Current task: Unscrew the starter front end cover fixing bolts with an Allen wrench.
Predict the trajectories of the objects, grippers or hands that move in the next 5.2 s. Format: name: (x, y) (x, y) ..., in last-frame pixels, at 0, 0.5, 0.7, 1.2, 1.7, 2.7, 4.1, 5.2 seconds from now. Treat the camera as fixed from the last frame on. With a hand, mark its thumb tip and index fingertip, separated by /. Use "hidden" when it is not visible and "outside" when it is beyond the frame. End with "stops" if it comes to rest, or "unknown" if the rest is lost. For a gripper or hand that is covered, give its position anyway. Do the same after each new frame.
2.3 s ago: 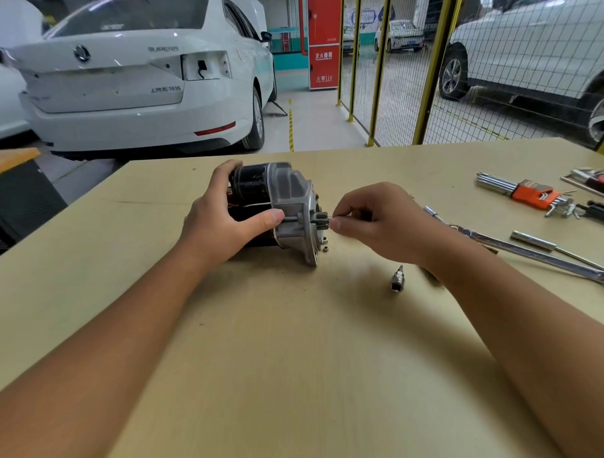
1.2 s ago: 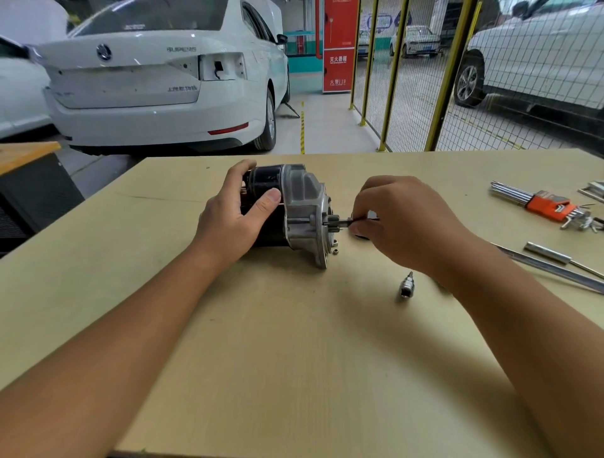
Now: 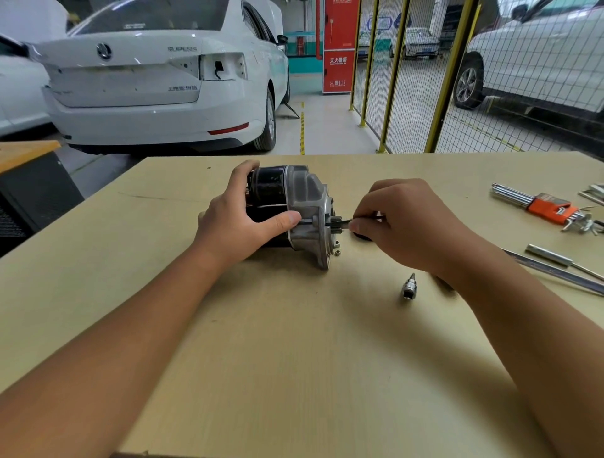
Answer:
left hand: (298, 213)/(261, 163) (300, 208)/(263, 164) (304, 219)/(264, 163) (305, 217)/(262, 163) (308, 213)/(263, 162) (310, 219)/(265, 161) stops
right hand: (350, 218)/(352, 221) (350, 224)/(351, 228) (352, 225)/(352, 227) (349, 226)/(345, 229) (346, 225)/(346, 232) (348, 223)/(349, 229) (350, 223)/(350, 225) (348, 222)/(342, 224)

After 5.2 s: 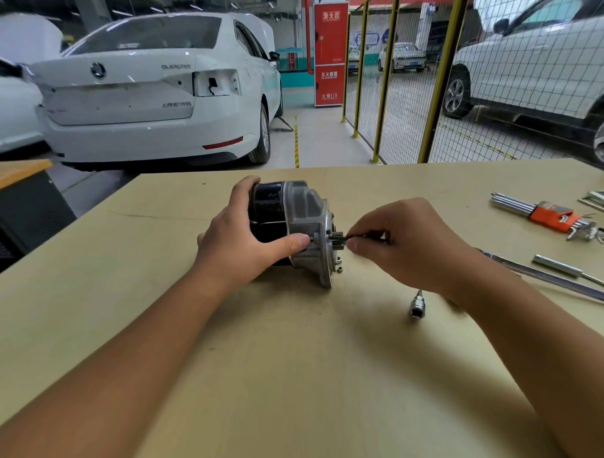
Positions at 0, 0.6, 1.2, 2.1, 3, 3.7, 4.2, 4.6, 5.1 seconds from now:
left hand: (310, 237)/(262, 177) (311, 237)/(262, 177) (303, 226)/(262, 177) (302, 228)/(263, 176) (302, 232)/(262, 176) (303, 230)/(263, 176) (301, 231)/(263, 175) (300, 231)/(263, 175) (303, 235)/(264, 175)
right hand: (351, 238)/(345, 240) (353, 229)/(354, 234) (354, 231)/(354, 238) (351, 233)/(353, 241) (352, 239)/(349, 241) (353, 227)/(352, 235) (346, 237)/(361, 243) (354, 235)/(355, 239) (351, 233)/(356, 240)

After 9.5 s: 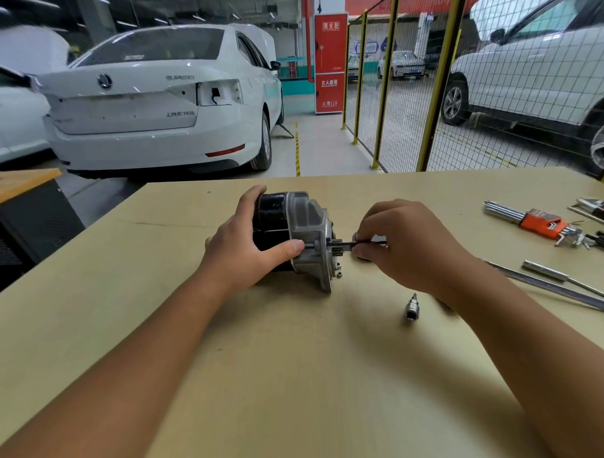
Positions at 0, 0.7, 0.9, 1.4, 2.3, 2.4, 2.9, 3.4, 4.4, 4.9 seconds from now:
right hand: (352, 244)/(354, 243) (349, 239)/(353, 240) (347, 241)/(353, 241) (350, 242)/(356, 240) (346, 234)/(352, 241) (348, 236)/(351, 240) (343, 235)/(350, 240) (345, 247)/(350, 243) (354, 248)/(359, 246) (356, 238)/(356, 245)

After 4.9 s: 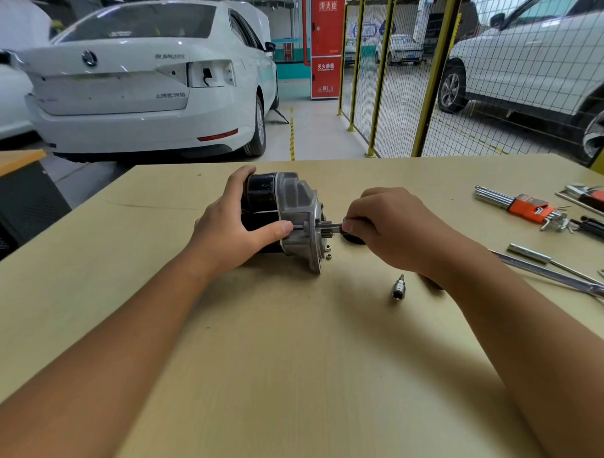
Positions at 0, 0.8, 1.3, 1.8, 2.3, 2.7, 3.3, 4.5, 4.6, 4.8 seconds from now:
left hand: (291, 222)/(256, 167) (291, 223)/(255, 167) (290, 223)/(256, 168) (291, 223)/(256, 168) (286, 217)/(256, 169) (283, 218)/(256, 169) (273, 223)/(257, 169) (284, 222)/(256, 168) stops
right hand: (345, 220)/(345, 227) (339, 221)/(342, 221) (340, 221)/(343, 228) (334, 220)/(342, 224) (336, 233)/(344, 228) (337, 221)/(345, 230) (338, 219)/(346, 229) (337, 230)/(343, 226) (336, 233)/(346, 229) (341, 214)/(343, 224)

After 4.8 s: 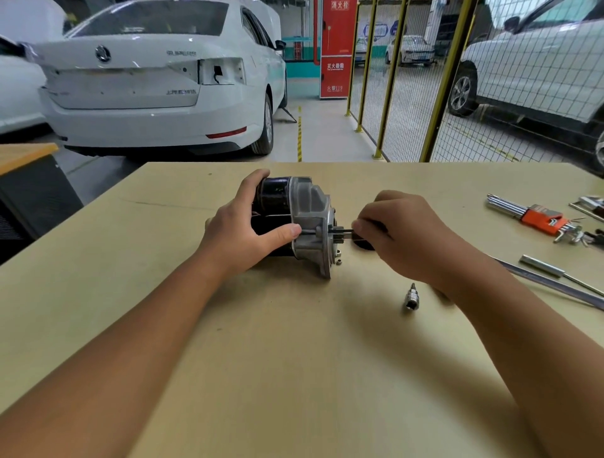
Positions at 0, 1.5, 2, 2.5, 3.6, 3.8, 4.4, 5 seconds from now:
right hand: (354, 220)/(355, 230) (354, 229)/(352, 234) (352, 225)/(352, 232) (346, 229)/(351, 233) (346, 234)/(351, 235) (345, 238)/(355, 236) (346, 230)/(349, 232) (360, 225)/(351, 231)

